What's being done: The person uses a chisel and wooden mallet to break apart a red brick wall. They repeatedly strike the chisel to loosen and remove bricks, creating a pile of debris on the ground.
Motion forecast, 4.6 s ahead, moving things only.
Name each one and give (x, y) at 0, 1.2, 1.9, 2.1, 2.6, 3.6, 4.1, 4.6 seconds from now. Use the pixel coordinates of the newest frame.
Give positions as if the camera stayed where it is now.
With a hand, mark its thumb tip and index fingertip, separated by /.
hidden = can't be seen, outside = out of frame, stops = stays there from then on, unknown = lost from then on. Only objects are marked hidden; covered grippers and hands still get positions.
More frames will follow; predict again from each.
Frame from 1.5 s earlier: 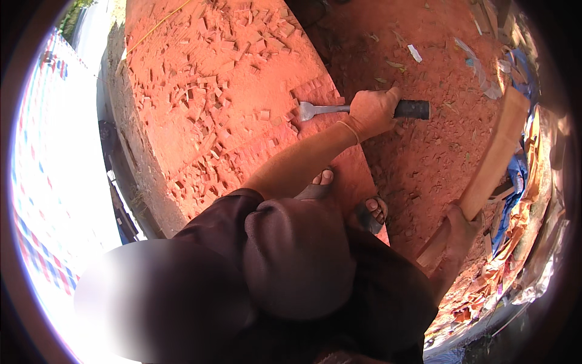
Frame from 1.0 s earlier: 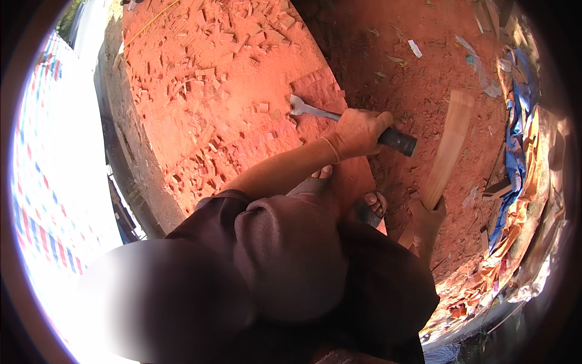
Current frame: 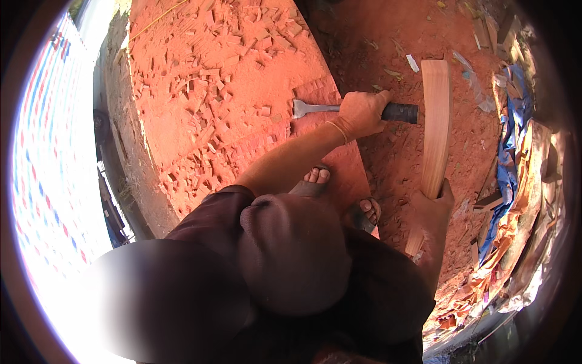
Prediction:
steel chisel with black-taped handle: (356, 110) (346, 114) (359, 107) (360, 96) (357, 102) (291, 77) (361, 161) (240, 119)
long wooden block mallet: (435, 159) (475, 185) (517, 241) (529, 235) (506, 178) (463, 202) (459, 213) (438, 230)
left hand: (383, 118)/(384, 106) (371, 125)/(373, 112) (385, 115)/(388, 103) (386, 102)/(388, 90) (380, 117)/(384, 105) (320, 89)/(322, 76) (374, 188)/(377, 172) (257, 121)/(252, 107)
right hand: (422, 194)/(429, 187) (444, 207)/(447, 202) (518, 231)/(516, 223) (549, 227)/(546, 219) (480, 191)/(481, 189) (440, 208)/(433, 210) (420, 232)/(421, 230) (399, 245)/(401, 251)

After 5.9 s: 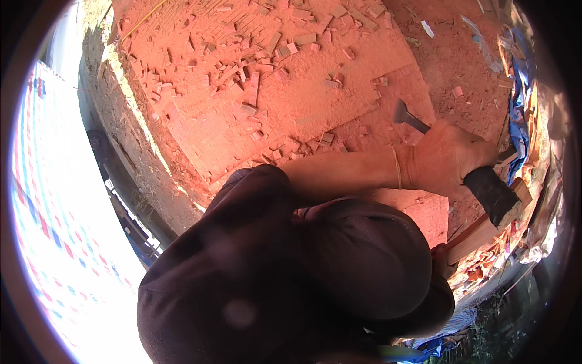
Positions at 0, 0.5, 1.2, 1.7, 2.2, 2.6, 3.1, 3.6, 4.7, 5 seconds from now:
steel chisel with black-taped handle: (453, 155) (398, 169) (403, 164) (398, 158) (415, 149) (411, 145) (408, 141) (419, 148) (432, 141) (418, 139)
long wooden block mallet: (478, 233) (463, 238) (453, 311) (455, 234) (459, 230) (471, 282) (463, 281) (449, 231) (479, 269) (474, 280)
left hand: (467, 183)/(469, 168) (402, 199)/(410, 196) (404, 188)/(414, 183) (401, 177)/(414, 174) (422, 169)/(428, 163) (418, 168)/(424, 161) (412, 160)/(420, 155) (422, 165)/(428, 157) (435, 164)/(442, 157) (421, 162)/(427, 154)
right hand: (437, 247)/(445, 246) (429, 242)/(429, 244) (460, 317)/(462, 307) (420, 245)/(423, 242) (429, 236)/(435, 232) (478, 267)/(476, 259) (463, 263)/(461, 258) (417, 239)/(418, 239) (479, 263)/(480, 250) (478, 277)/(477, 266)

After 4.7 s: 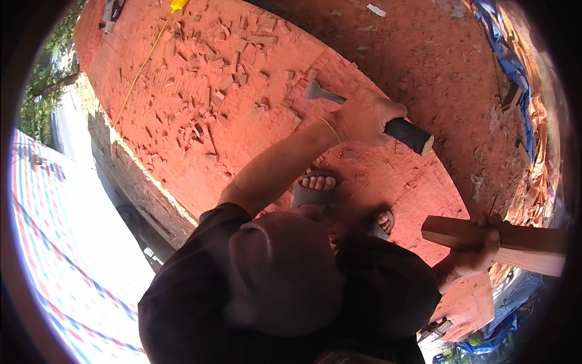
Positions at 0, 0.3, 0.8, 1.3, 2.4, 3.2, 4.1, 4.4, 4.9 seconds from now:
steel chisel with black-taped handle: (369, 115) (352, 121) (359, 118) (359, 119) (351, 122) (305, 196) (277, 139) (278, 161) (319, 200)
long wooden block mallet: (498, 242) (499, 257) (431, 155) (432, 159) (424, 169) (407, 182) (402, 204) (381, 205) (348, 265)
left hand: (387, 138)/(390, 126) (369, 143)/(369, 131) (381, 137)/(382, 128) (380, 140)/(384, 131) (371, 138)/(374, 132) (309, 219)/(319, 208) (306, 156)/(304, 147) (293, 187)/(300, 170) (351, 234)/(350, 224)
right hand: (494, 233)/(495, 216) (502, 251)/(500, 236) (416, 212)/(427, 206) (422, 200)/(431, 193) (398, 202)/(401, 197) (391, 204)/(389, 207) (378, 211)/(393, 211) (361, 203)/(375, 205) (325, 259)/(330, 261)

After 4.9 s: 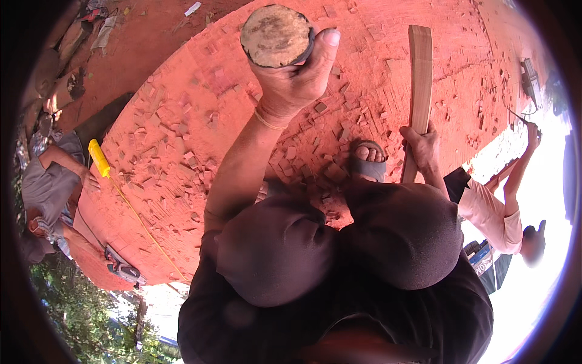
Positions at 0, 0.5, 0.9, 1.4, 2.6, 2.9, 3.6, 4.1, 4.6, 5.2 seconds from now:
steel chisel with black-taped handle: (282, 64) (331, 103) (334, 118) (335, 116) (327, 120) (323, 122) (318, 128) (315, 45) (326, 97) (322, 95)
long wooden block mallet: (420, 107) (406, 108) (421, 114) (486, 135) (512, 148) (404, 109) (447, 98) (450, 102) (438, 110) (443, 113)
left hand: (339, 42)/(324, 39) (360, 107)/(351, 95) (370, 123)/(358, 110) (369, 113)/(357, 101) (358, 122)/(348, 108) (354, 123)/(344, 108) (350, 133)/(343, 114) (346, 38)/(336, 30) (358, 90)/(346, 82) (358, 93)/(347, 83)
right hand: (402, 128)/(408, 125) (393, 146)/(397, 140) (406, 147)/(408, 145) (474, 138)/(473, 123) (503, 136)/(497, 130) (405, 164)/(411, 156) (428, 147)/(430, 144) (434, 143)/(433, 144) (421, 145)/(421, 145) (429, 144)/(428, 145)

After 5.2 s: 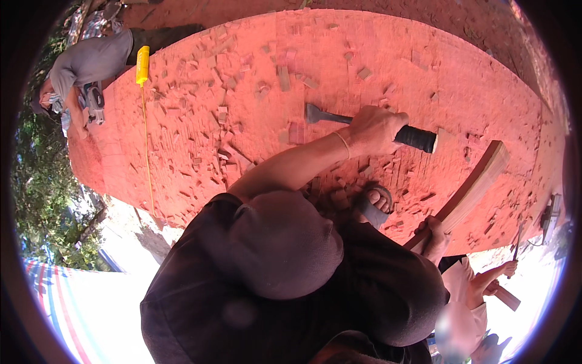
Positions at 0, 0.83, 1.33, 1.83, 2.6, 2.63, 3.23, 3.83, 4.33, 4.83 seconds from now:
steel chisel with black-taped handle: (369, 126) (362, 122) (353, 130) (414, 73) (374, 91) (373, 91) (364, 91) (370, 88) (370, 77) (369, 76)
long wooden block mallet: (462, 200) (516, 239) (456, 187) (468, 186) (532, 243) (535, 238) (531, 200) (511, 199) (534, 227) (523, 155)
left hand: (400, 142)/(396, 128) (392, 137)/(389, 122) (386, 147)/(387, 131) (436, 99)/(436, 82) (400, 100)/(398, 90) (400, 100)/(399, 90) (392, 107)/(389, 89) (398, 102)/(396, 89) (397, 88)/(392, 78) (395, 87)/(392, 77)
right hand: (435, 221)/(433, 221) (509, 226)/(506, 222) (423, 226)/(431, 218) (431, 226)/(433, 225) (535, 225)/(530, 215) (548, 227)/(545, 214) (537, 172)/(535, 161) (481, 206)/(476, 211) (538, 214)/(534, 206) (486, 172)/(488, 168)

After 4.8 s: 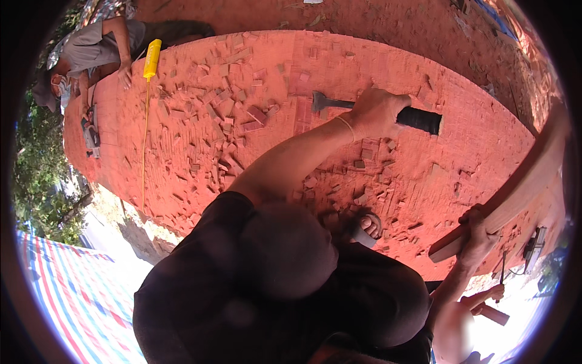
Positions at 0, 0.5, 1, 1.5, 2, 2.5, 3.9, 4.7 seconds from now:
steel chisel with black-taped handle: (376, 110) (365, 115) (357, 102) (359, 100) (359, 128) (349, 134) (344, 159) (366, 172)
long wooden block mallet: (509, 198) (499, 204) (431, 146) (441, 145) (504, 255) (445, 196) (466, 214) (516, 272)
left hand: (399, 124)/(398, 114) (389, 133)/(388, 118) (386, 112)/(382, 104) (383, 110)/(382, 99) (385, 141)/(384, 130) (374, 148)/(379, 135) (366, 175)/(375, 161) (381, 190)/(385, 175)
right hand: (473, 212)/(475, 208) (461, 223)/(464, 220) (413, 180)/(419, 174) (425, 179)/(430, 169) (487, 256)/(484, 252) (422, 225)/(429, 223) (427, 243)/(430, 239) (532, 274)/(531, 255)

